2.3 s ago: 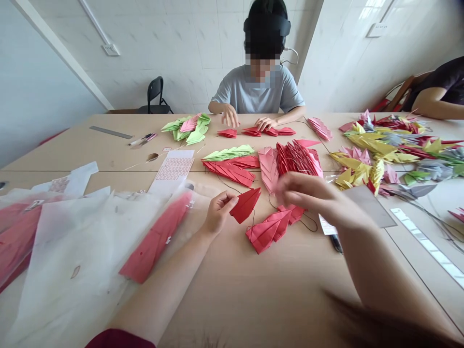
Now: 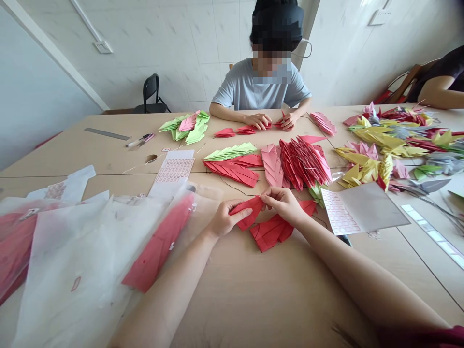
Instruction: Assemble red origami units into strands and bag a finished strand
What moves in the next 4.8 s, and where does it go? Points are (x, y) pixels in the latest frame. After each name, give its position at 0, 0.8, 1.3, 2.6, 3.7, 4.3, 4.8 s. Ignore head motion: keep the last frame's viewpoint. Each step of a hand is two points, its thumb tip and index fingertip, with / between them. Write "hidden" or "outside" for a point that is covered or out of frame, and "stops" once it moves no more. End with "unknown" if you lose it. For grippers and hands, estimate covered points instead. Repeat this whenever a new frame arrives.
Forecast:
red origami strand on a string: (249, 210) (246, 199) (243, 198) (272, 232) (268, 219) (263, 212) (258, 207)
left hand: (254, 211)/(251, 215) (254, 211)/(252, 210) (232, 192)/(229, 207) (237, 222)/(234, 217) (240, 222)/(265, 209) (249, 215)/(252, 194) (235, 209)/(240, 199)
right hand: (261, 196)/(262, 203) (254, 209)/(253, 213) (255, 213)/(257, 216) unknown

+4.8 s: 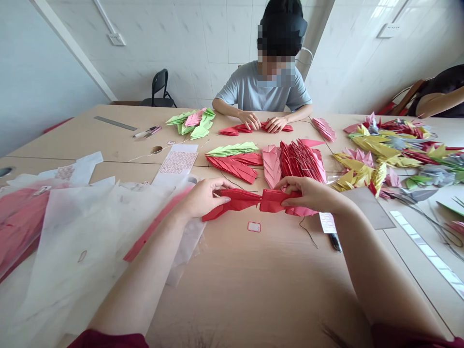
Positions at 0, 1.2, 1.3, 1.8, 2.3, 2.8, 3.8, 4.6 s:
red origami strand on a string: (254, 200) (246, 211) (250, 212) (253, 193) (254, 195) (254, 194) (251, 197) (255, 202)
left hand: (232, 200)/(238, 191) (235, 206)/(246, 201) (237, 206)/(247, 201) (246, 196)/(251, 194) (249, 202)/(247, 203) (246, 197)/(244, 199) (250, 204)/(249, 206) (249, 206)/(249, 205)
right hand: (284, 204)/(277, 192) (286, 218)/(276, 204) (274, 215)/(263, 196) (262, 193)/(261, 192) (262, 191)/(263, 192) (262, 190)/(264, 180) (255, 198)/(255, 201) (260, 202)/(257, 202)

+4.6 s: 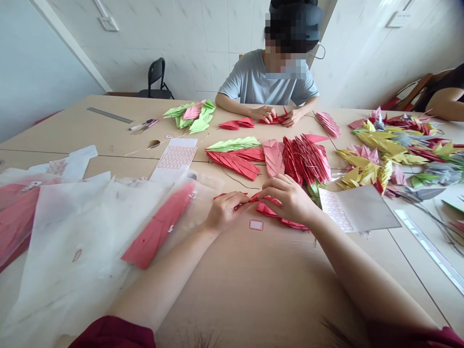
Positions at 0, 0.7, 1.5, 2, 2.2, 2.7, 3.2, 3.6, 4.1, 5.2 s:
right hand: (263, 200)/(260, 200) (265, 203)/(263, 205) (262, 203)/(259, 201) (264, 201)/(261, 204) (262, 203)/(257, 203) (257, 204)/(256, 203) (261, 204)/(260, 203) (267, 202)/(266, 205) (281, 196)/(279, 185) (265, 201)/(261, 203)

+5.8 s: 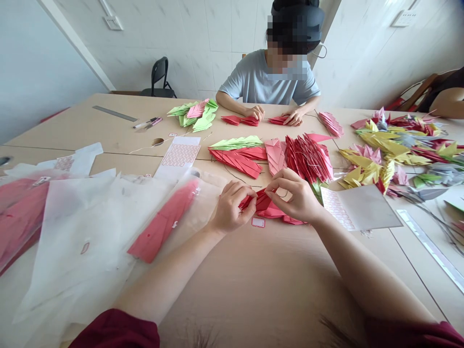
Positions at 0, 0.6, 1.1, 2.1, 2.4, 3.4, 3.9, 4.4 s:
red origami strand on a string: (261, 201) (263, 191) (262, 195) (259, 197) (255, 195) (250, 195) (249, 198) (253, 191)
left hand: (254, 200)/(256, 200) (254, 197)/(257, 193) (254, 200)/(259, 194) (251, 201)/(253, 200) (254, 203)/(255, 198) (243, 184)/(243, 197) (244, 188)/(242, 202) (243, 187)/(248, 184)
right hand: (272, 193)/(268, 194) (282, 188)/(276, 189) (271, 199)/(263, 195) (276, 205)/(267, 197) (266, 202)/(262, 201) (263, 203)/(256, 183) (268, 204)/(251, 188) (259, 199)/(265, 167)

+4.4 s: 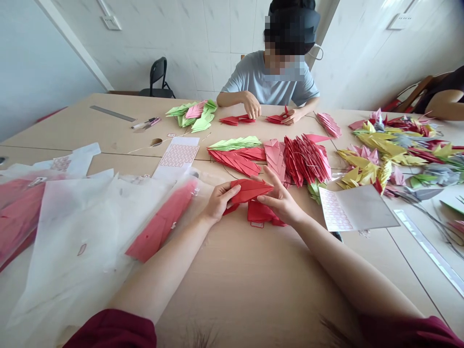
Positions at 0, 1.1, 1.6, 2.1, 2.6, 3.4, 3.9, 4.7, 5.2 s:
red origami strand on a string: (252, 191) (244, 191) (254, 188) (253, 197) (252, 198) (261, 195) (258, 198) (258, 192) (255, 198)
left hand: (241, 188)/(247, 185) (234, 184)/(230, 193) (243, 193)/(245, 189) (251, 201)/(257, 196) (252, 204)/(254, 201) (253, 201)/(255, 200) (254, 203)/(256, 200) (250, 197)/(250, 194) (254, 203)/(255, 205)
right hand: (258, 200)/(264, 167) (259, 198)/(253, 180) (263, 190)/(260, 183) (259, 198)/(256, 198) (258, 202)/(254, 200) (268, 199)/(264, 191) (261, 201)/(256, 199) (263, 199)/(260, 188) (258, 203)/(255, 202)

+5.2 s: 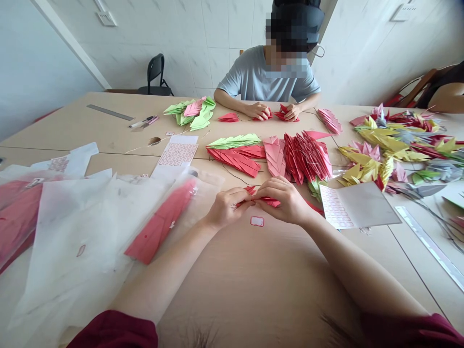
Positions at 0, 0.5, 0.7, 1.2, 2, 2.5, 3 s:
left hand: (254, 201)/(255, 203) (249, 197)/(249, 197) (251, 198)/(253, 194) (250, 197)/(252, 199) (256, 202)/(249, 197) stops
right hand: (258, 202)/(254, 201) (266, 195)/(262, 193) (263, 195)/(260, 195) (269, 194)/(266, 197) (268, 199)/(264, 187) (269, 195)/(265, 195) (268, 193)/(269, 192)

